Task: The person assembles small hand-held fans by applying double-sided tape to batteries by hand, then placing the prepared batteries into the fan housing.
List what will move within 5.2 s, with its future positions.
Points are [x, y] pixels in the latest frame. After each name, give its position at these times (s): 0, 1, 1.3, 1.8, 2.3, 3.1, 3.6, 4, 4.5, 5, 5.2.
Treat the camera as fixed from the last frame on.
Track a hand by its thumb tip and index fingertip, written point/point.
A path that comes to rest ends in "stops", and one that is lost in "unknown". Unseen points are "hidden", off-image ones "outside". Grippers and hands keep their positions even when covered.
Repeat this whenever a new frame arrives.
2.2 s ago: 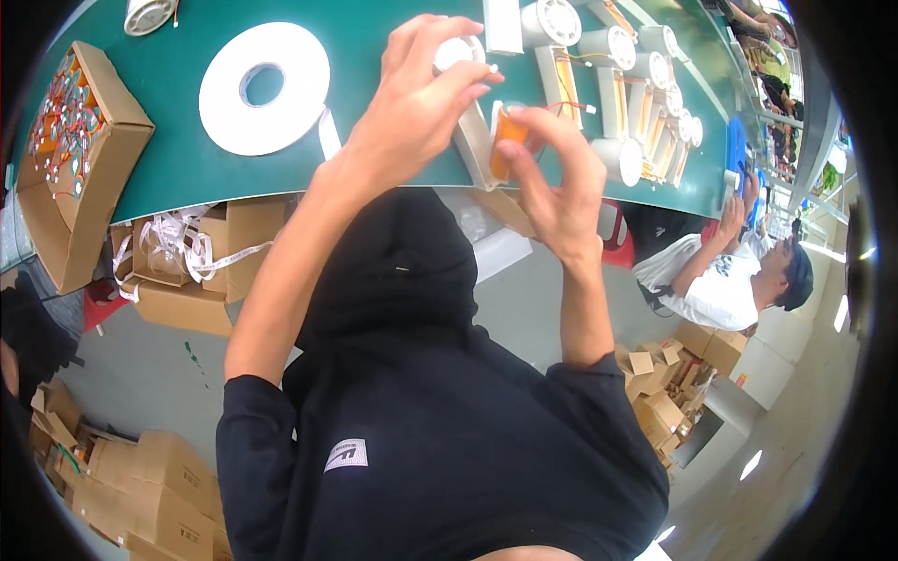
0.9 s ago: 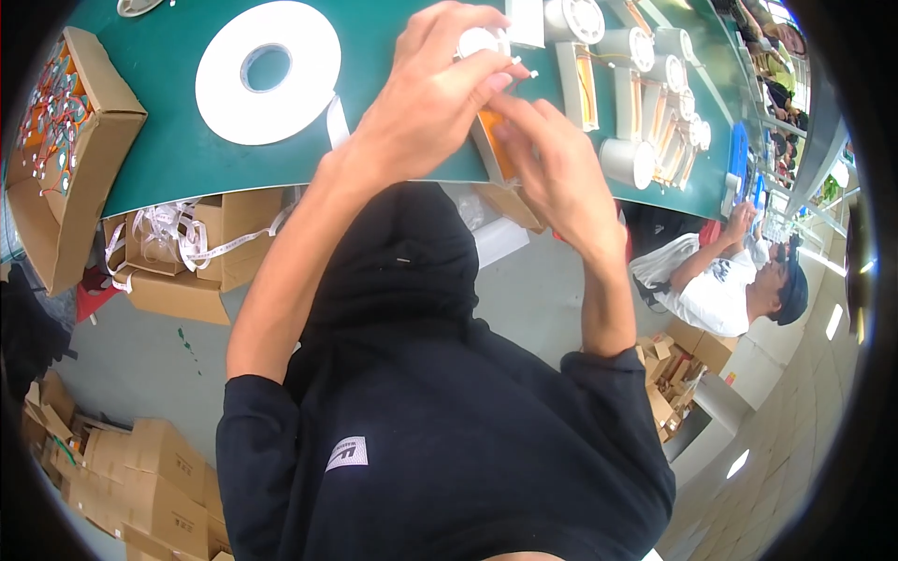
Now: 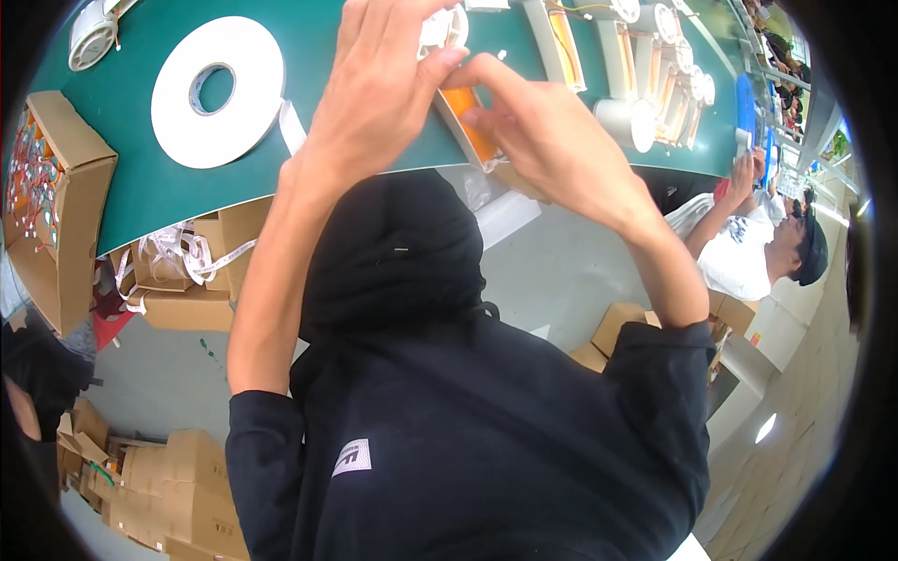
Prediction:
white hand-held fan housing: hidden [449, 76] [434, 76] [443, 75] [436, 59] [443, 59] [762, 133] [715, 143] [709, 131] stops
orange battery with wire: [470, 123] [436, 109] [422, 118] [424, 132] [412, 101] hidden hidden hidden [702, 145] stops
right hand: [479, 117]/[471, 88] [455, 101]/[430, 79] [477, 120]/[468, 85] [434, 92]/[451, 81] [427, 132]/[465, 109] [431, 117]/[433, 84] [701, 124]/[722, 121] [690, 142]/[705, 141] [680, 182]/[683, 191] [655, 254]/[656, 268] [668, 248]/[669, 260]

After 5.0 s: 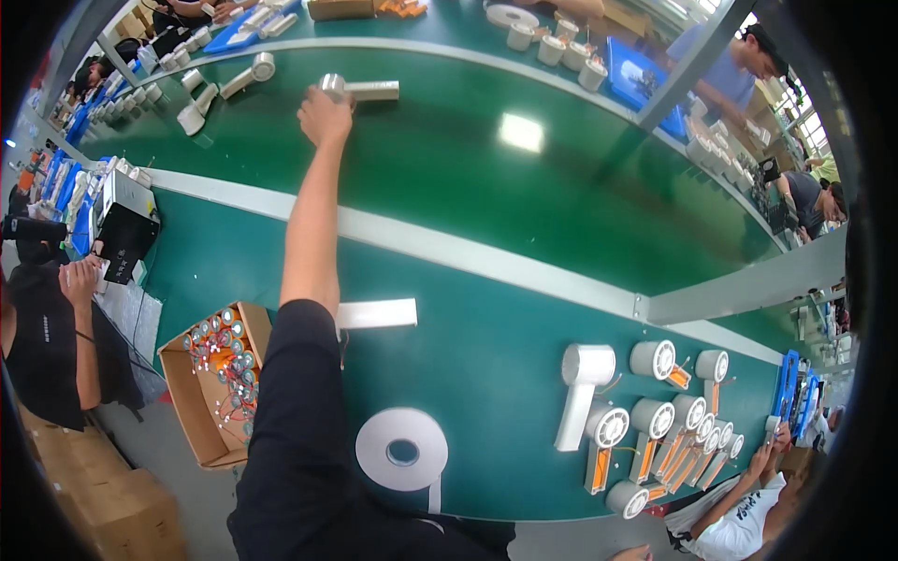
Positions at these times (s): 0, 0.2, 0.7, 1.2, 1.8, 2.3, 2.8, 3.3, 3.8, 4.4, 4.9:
white hand-held fan housing: [354, 91] [350, 103] [306, 268] stops
orange battery with wire: hidden hidden hidden hidden [181, 371] [440, 520] [461, 511] outside [479, 556] [467, 551] [477, 538]
white roll of double-sided tape: [401, 449] [401, 449] [401, 449] [401, 449] [401, 449] [401, 449] [392, 458] [344, 453] [388, 513] [403, 519] [410, 506]
left hand: [353, 96]/[314, 90] [345, 102]/[311, 93] [283, 233]/[253, 218] [196, 338]/[196, 313] [162, 369]/[156, 357] [402, 525]/[415, 501] [378, 487]/[389, 477] [354, 477]/[336, 469] [395, 531]/[387, 527] [413, 540]/[404, 533] [421, 531]/[413, 522]
right hand: [653, 545]/[651, 555] [667, 539]/[666, 548] [692, 506]/[700, 512] [676, 506]/[687, 510] [633, 529]/[651, 525] [424, 529]/[441, 508] [458, 522]/[464, 496] outside/[406, 560] outside/[489, 536] [448, 558]/[484, 540] [471, 546]/[488, 518]

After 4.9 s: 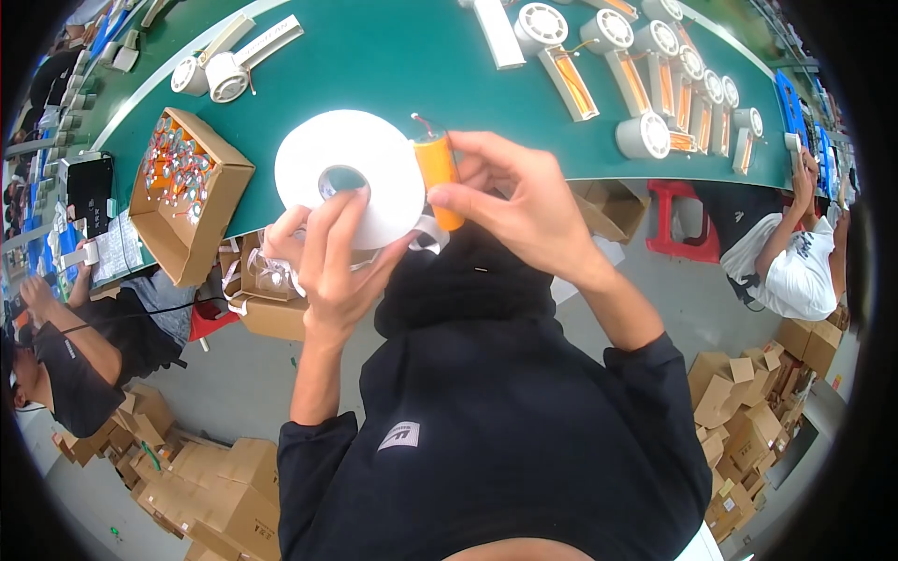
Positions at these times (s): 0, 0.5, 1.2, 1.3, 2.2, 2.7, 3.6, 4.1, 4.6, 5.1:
orange battery with wire: [439, 180] [443, 153] [472, 135] [469, 138] [474, 197] [472, 211] [468, 209] [603, 167] [477, 159] [516, 162]
white roll of double-sided tape: [349, 180] [372, 164] [372, 161] [370, 160] [373, 170] [374, 172] [373, 173] [324, 198] [320, 156] [320, 156]
left hand: [402, 240]/[359, 197] [422, 212]/[379, 174] [433, 193]/[379, 163] [432, 193]/[378, 163] [414, 226]/[395, 171] [404, 234]/[395, 179] [409, 231]/[393, 181] [383, 241]/[350, 206] [336, 164]/[311, 141] [243, 108]/[245, 60]
right hand: [437, 193]/[438, 146] [435, 162]/[439, 123] [457, 149]/[496, 114] [454, 152]/[495, 117] [465, 217]/[473, 206] [460, 222]/[463, 218] [451, 226]/[451, 218] [673, 187]/[581, 108] [475, 184]/[490, 89] [513, 184]/[557, 97]

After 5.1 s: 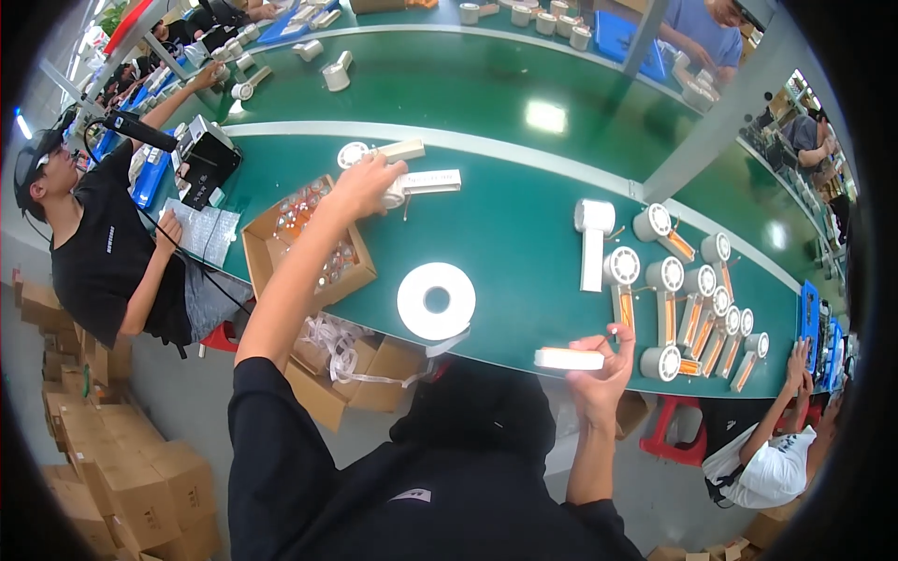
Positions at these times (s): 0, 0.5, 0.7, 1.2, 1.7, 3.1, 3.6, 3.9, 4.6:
orange battery with wire: [568, 360] [592, 358] [602, 352] [588, 304] [573, 316] [555, 327] [557, 328] [558, 325] [547, 329]
white hand-held fan housing: [410, 185] [523, 293] [536, 301] [540, 294] [544, 303] stops
left hand: [381, 209]/[402, 171] [487, 286]/[502, 261] [529, 265]/[531, 265] [543, 285]/[539, 262] [545, 271]/[545, 271] [551, 276]/[550, 272] stops
right hand: [561, 375]/[612, 324] [591, 361]/[622, 322] [597, 355]/[628, 327] [582, 312]/[595, 288] [567, 322]/[572, 296] [555, 325]/[548, 308] [558, 317]/[550, 308] [551, 311]/[545, 307] [552, 368]/[542, 305]

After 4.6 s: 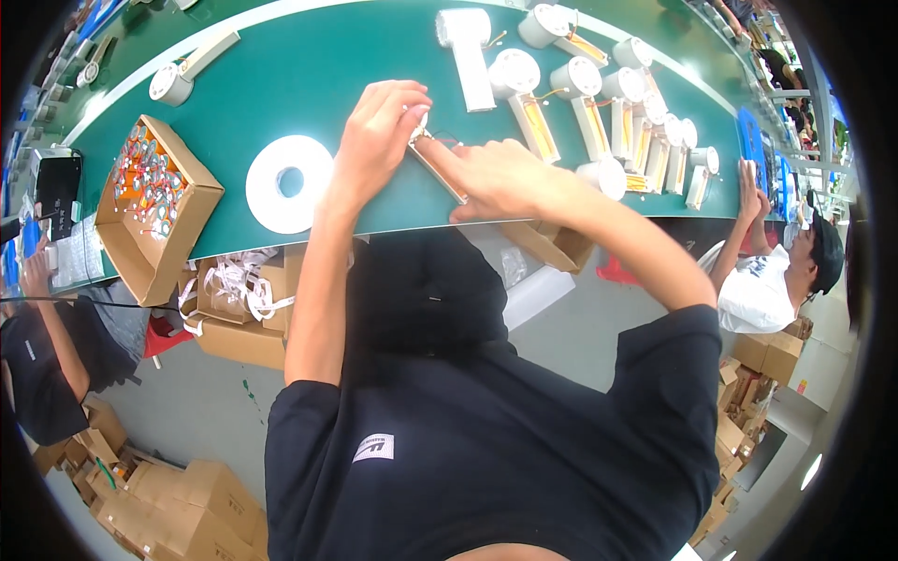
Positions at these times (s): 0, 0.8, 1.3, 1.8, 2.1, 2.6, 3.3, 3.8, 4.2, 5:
orange battery with wire: [446, 174] [433, 205] [440, 213] [427, 219] [440, 234] [472, 224] [500, 220] [505, 213] [604, 215] [713, 193]
white hand-held fan housing: [424, 146] [412, 160] [418, 160] [419, 163] [437, 174] [452, 163] [479, 166] [484, 160] [582, 175] [713, 178]
left hand: [423, 111]/[425, 98] [405, 169]/[438, 153] [404, 173]/[453, 144] [401, 173]/[442, 158] [417, 182]/[464, 180] [450, 176]/[486, 166] [495, 215]/[495, 173] [507, 220]/[499, 165] [565, 253]/[565, 186] outside
right hand: [470, 219]/[430, 148] [430, 240]/[449, 210] [435, 243]/[459, 213] [436, 262]/[440, 225] [443, 268]/[450, 245] [465, 264]/[482, 234] [495, 270]/[511, 233] [494, 260]/[516, 227] [585, 225]/[608, 206] [703, 212]/[705, 215]

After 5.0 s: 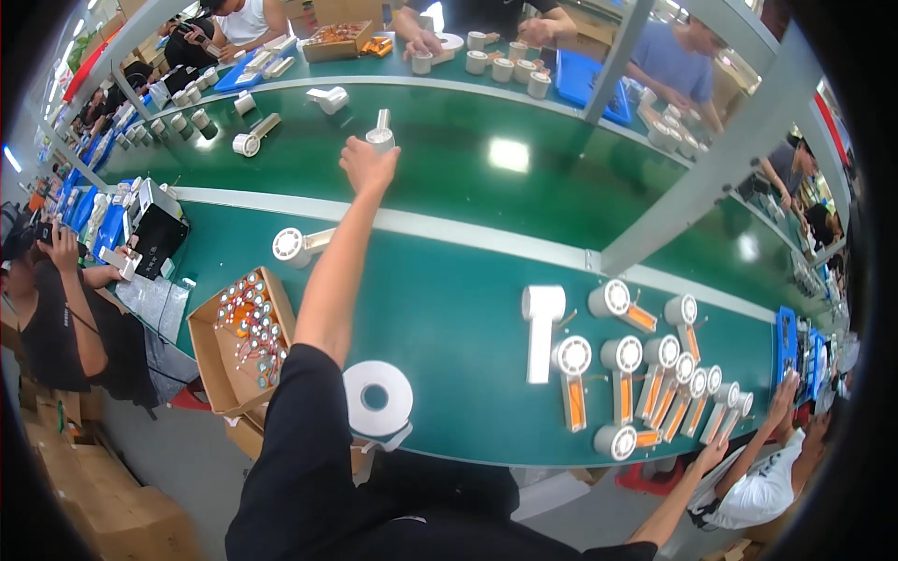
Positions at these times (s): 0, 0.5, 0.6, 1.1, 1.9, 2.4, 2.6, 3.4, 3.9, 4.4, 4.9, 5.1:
white roll of double-sided tape: [376, 397] [376, 397] [376, 397] [376, 397] [376, 397] [376, 397] [376, 397] [378, 390] [349, 403] [317, 387] [300, 384] [353, 423]
white hand-held fan housing: [380, 135] [411, 137] [416, 161] [439, 353] stops
orange battery with wire: hidden hidden hidden hidden hidden [193, 345] [259, 396] [456, 465] [413, 485] [424, 517] [423, 514] [456, 500]
left hand: [398, 151]/[355, 139] [407, 127]/[378, 130] [407, 130]/[398, 148] [438, 299]/[424, 322] [240, 306]/[231, 301] [187, 345]/[169, 308] [249, 399]/[224, 320] [358, 427]/[369, 395] [352, 444]/[347, 420] [343, 424]/[316, 385] [333, 423]/[301, 387] [370, 465]/[354, 433]
right hand: [722, 432]/[724, 433] [740, 454]/[738, 455] [744, 456]/[746, 456] [449, 384]/[457, 354] [474, 382]/[498, 363] [496, 384]/[519, 373] [445, 420]/[457, 405] [455, 467]/[451, 445] [408, 494]/[399, 476] [433, 519]/[414, 502] [421, 518]/[421, 499] [444, 510]/[458, 476]

